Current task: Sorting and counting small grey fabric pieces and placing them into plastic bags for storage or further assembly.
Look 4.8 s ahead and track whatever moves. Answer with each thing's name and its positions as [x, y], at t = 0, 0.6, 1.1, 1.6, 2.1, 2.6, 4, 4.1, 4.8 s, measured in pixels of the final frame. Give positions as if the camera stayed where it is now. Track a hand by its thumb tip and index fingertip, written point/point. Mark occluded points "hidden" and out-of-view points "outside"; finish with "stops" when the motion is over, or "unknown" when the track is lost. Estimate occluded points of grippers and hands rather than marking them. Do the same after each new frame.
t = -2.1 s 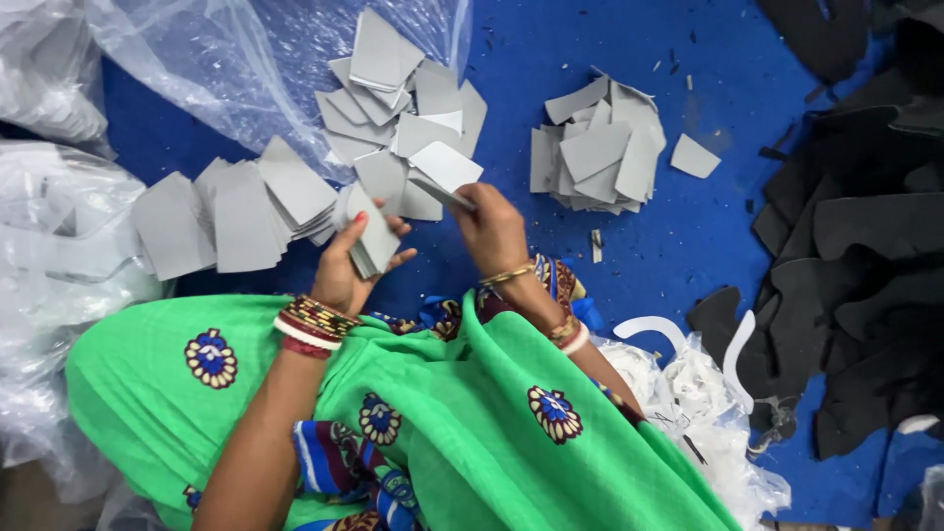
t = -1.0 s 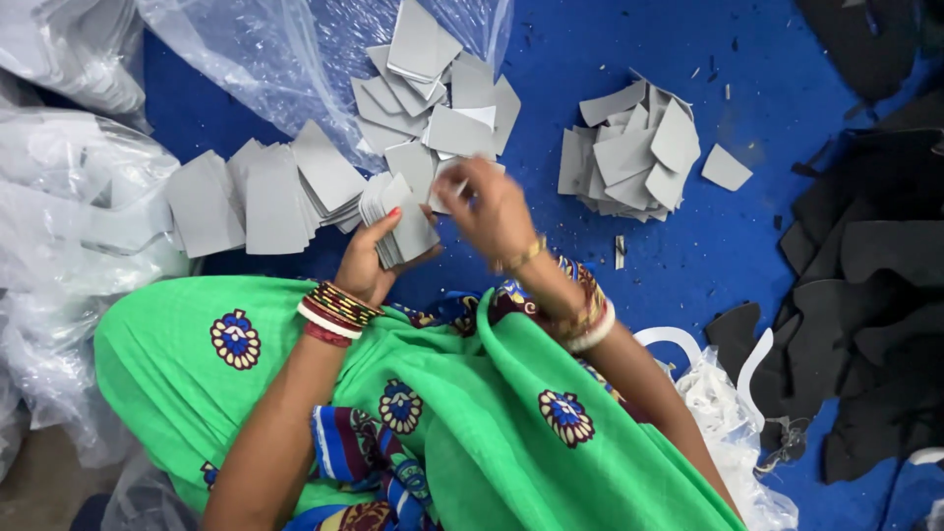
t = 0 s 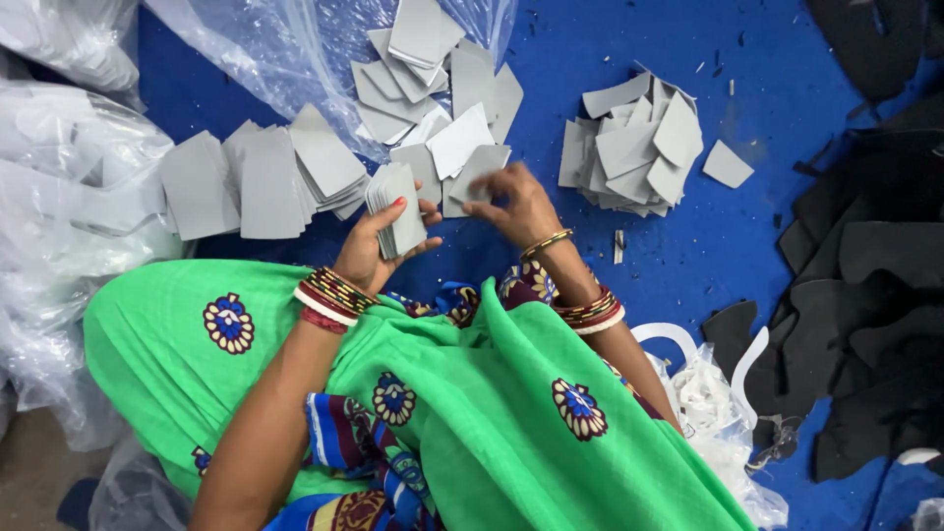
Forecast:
grey fabric piece: [479, 171] [473, 207] [501, 168] [502, 209] hidden hidden hidden hidden hidden
whitish fabric piece: [460, 140] [460, 140] [460, 140] [460, 140] [460, 140] [460, 140] [459, 147] [459, 150] [479, 148]
pale grey fabric piece: hidden hidden hidden [493, 157] [496, 169] [670, 135] stops
left hand: [398, 199]/[419, 182] [395, 198]/[415, 181] [398, 198]/[415, 181] [408, 202]/[430, 187] [421, 224]/[431, 181] [417, 209]/[433, 183] [403, 205]/[420, 185] [405, 207]/[421, 188] [401, 198]/[427, 186]
right hand: [468, 211]/[476, 188] [495, 201]/[496, 188] [517, 149]/[513, 145] [510, 183]/[509, 173] [489, 185]/[501, 156] [670, 141]/[722, 109] [476, 168]/[472, 131] [477, 169]/[470, 124] [426, 219]/[433, 200]

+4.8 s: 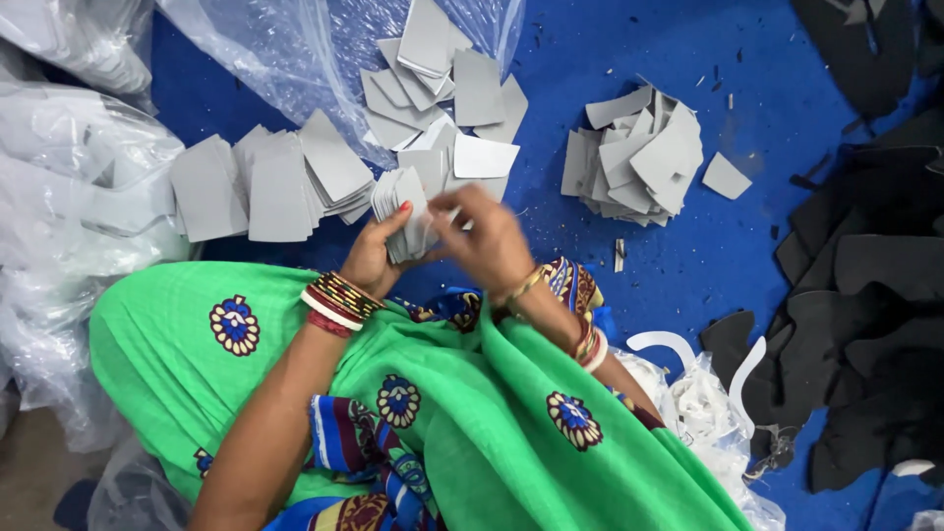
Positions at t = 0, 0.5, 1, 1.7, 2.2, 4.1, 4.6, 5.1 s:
whitish fabric piece: [484, 156] [479, 177] hidden hidden hidden hidden hidden hidden
left hand: [406, 204]/[431, 192] [407, 214]/[429, 196] [415, 214]/[436, 196] [406, 208]/[418, 188] [413, 229]/[422, 186] unknown
right hand: [430, 225]/[437, 207] [492, 168]/[497, 155] [487, 217]/[472, 206] [481, 205]/[496, 186] [471, 203]/[495, 168] [425, 167]/[425, 161] [433, 178]/[435, 171] [426, 209]/[433, 185]

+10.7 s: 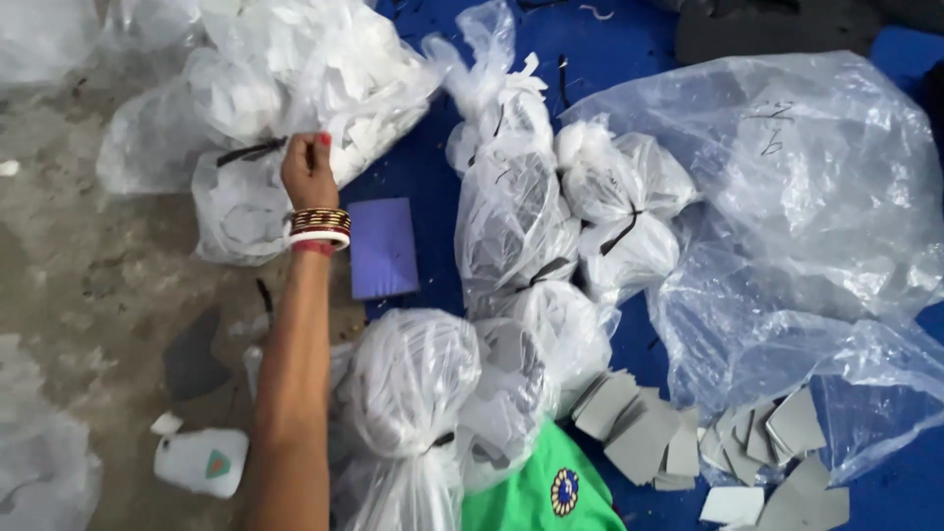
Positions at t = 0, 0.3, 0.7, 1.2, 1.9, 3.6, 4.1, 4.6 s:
plastic bag of white pieces: [347, 89] [472, 240] outside outside outside hidden hidden hidden
left hand: [324, 139]/[324, 148] [334, 137]/[347, 157] outside outside/[618, 497] outside/[555, 516] unknown

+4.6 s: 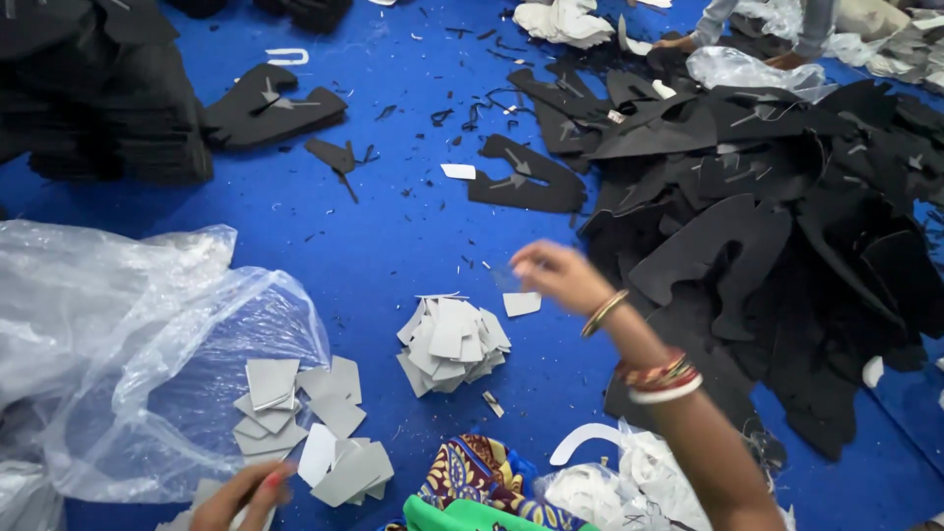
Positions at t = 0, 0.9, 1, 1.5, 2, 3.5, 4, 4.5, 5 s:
stack of grey fabric pieces: hidden [347, 474] [350, 474] [368, 507] [344, 499] [364, 483] [329, 501] [344, 472] [263, 499]
right hand: [522, 268]/[517, 265] [358, 489]/[367, 441] [360, 494]/[372, 446] [387, 519]/[382, 482] [368, 511]/[352, 476] [374, 497]/[379, 467] [352, 480]/[341, 461] [331, 498]/[329, 452] [421, 375]/[430, 367]

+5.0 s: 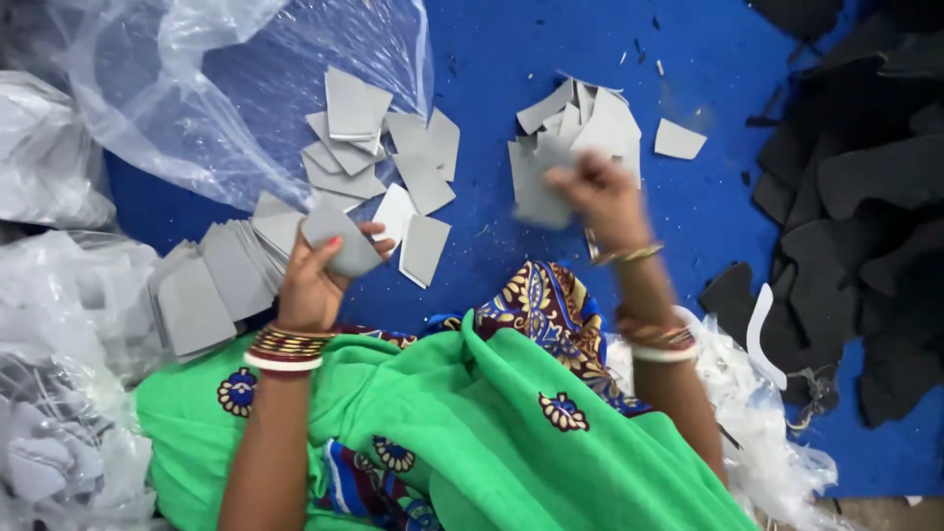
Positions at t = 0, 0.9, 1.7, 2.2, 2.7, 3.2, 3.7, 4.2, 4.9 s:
stack of grey fabric pieces: [341, 240] [336, 257] [326, 251] [324, 253] [326, 256] [330, 256] [337, 250] [342, 262] [352, 262]
grey fabric piece: [425, 249] [504, 208] hidden hidden hidden hidden hidden hidden hidden
light grey fabric piece: hidden [416, 251] [396, 254] [400, 266] [405, 253] [404, 271] hidden hidden hidden
grey fabric piece: [425, 181] [425, 181] [425, 181] [425, 181] [425, 181] [425, 181] [425, 181] [444, 218] [440, 219]
left hand: [339, 241]/[340, 206] [324, 223]/[352, 220] [311, 222]/[338, 214] [309, 221]/[338, 214] [312, 225]/[340, 218] [320, 225]/[345, 219] [303, 227]/[308, 193] [319, 224]/[340, 218] [344, 230]/[354, 215]
right hand: [550, 180]/[562, 174] [533, 212]/[537, 187] [407, 236]/[418, 224] [402, 239]/[401, 211] [415, 239]/[430, 229] [426, 265]/[409, 236] [383, 244]/[384, 218] [452, 222]/[449, 204] [454, 226]/[459, 212]

